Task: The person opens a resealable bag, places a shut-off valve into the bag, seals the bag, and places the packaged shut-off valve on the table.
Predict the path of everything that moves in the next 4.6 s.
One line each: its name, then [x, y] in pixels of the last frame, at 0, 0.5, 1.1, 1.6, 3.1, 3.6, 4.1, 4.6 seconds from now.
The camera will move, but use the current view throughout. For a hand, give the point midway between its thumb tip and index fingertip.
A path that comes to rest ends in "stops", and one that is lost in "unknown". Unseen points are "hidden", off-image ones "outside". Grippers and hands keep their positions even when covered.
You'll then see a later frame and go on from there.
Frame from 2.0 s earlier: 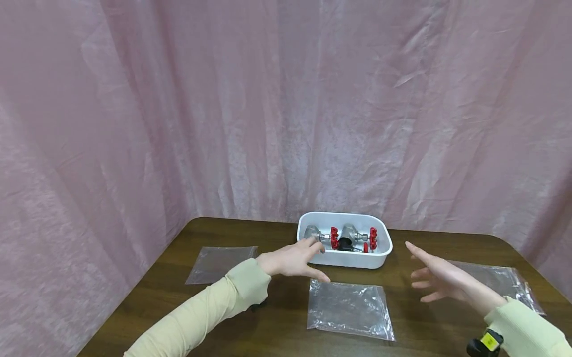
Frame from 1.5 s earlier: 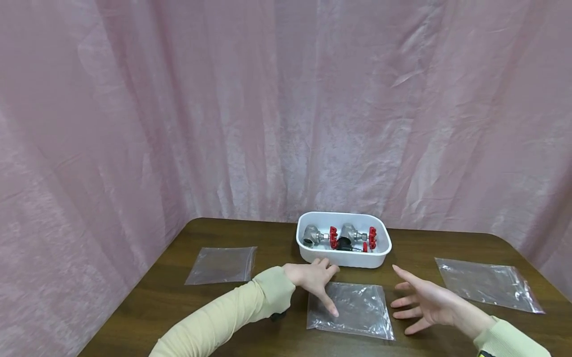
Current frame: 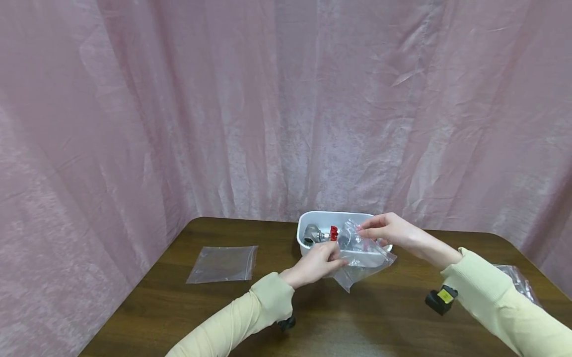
clear resealable plastic bag: [357, 255] [349, 249] [347, 252] [349, 250] [348, 246] [350, 247] [353, 251] [350, 256]
left hand: [338, 261] [331, 253] [331, 236] [349, 220] [345, 242] [351, 254] [356, 259] [343, 243]
right hand: [356, 233] [362, 234] [364, 234] [358, 230] [356, 220] [357, 217] [355, 224] [353, 224]

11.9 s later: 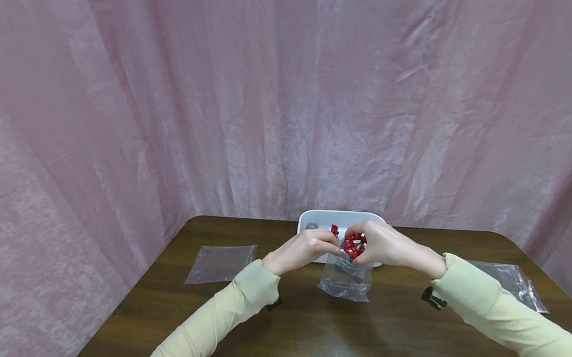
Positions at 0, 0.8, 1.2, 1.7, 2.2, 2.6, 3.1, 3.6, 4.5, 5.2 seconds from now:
metal shut-off valve with red handwheel: [351, 258] [349, 273] [348, 275] [351, 275] [352, 273] [352, 272] [351, 272] [351, 271] [349, 273] [353, 277]
left hand: [334, 253] [332, 263] [331, 264] [334, 265] [334, 261] [334, 261] [335, 263] [338, 260] [336, 253] [337, 249]
right hand: [350, 253] [347, 266] [346, 264] [366, 271] [371, 260] [369, 256] [369, 257] [364, 250] [370, 246] [371, 242]

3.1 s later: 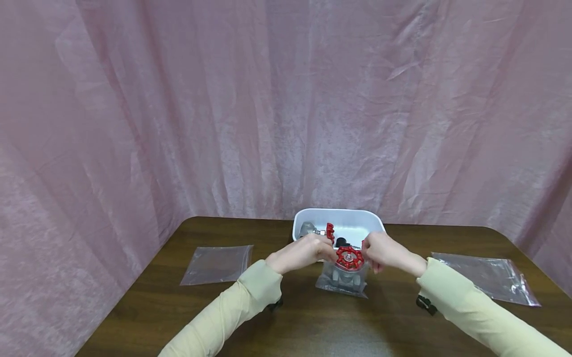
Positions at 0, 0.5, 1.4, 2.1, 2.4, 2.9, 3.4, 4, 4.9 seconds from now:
left hand: [331, 262] [333, 258] [332, 251] [332, 247] [331, 244] [329, 241] stops
right hand: [364, 254] [359, 248] [365, 244] [366, 239] [366, 238] [366, 237] [367, 238] [362, 234] [333, 242]

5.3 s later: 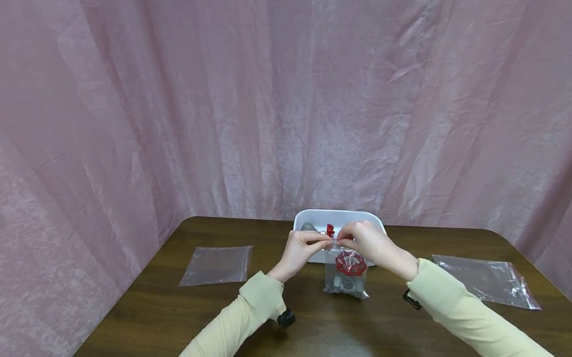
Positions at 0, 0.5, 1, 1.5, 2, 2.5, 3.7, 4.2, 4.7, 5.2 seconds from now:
right hand: [334, 243] [335, 246] [341, 245] [341, 245] [343, 246] [347, 246] [354, 247] [355, 248] [362, 248] [362, 249]

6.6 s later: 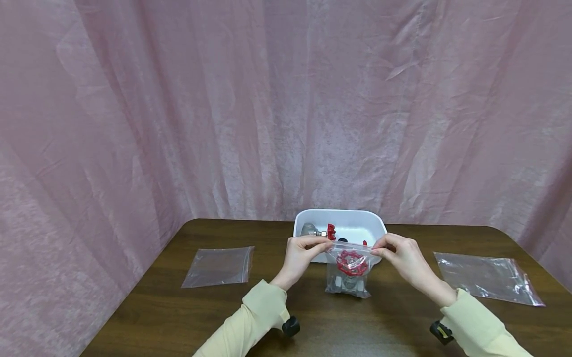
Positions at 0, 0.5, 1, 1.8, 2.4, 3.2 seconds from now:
left hand: [327, 243] [327, 244] [326, 244] [337, 248] [345, 251] [345, 251]
right hand: [370, 251] [370, 251] [370, 251] [369, 250] [370, 248] [424, 240]

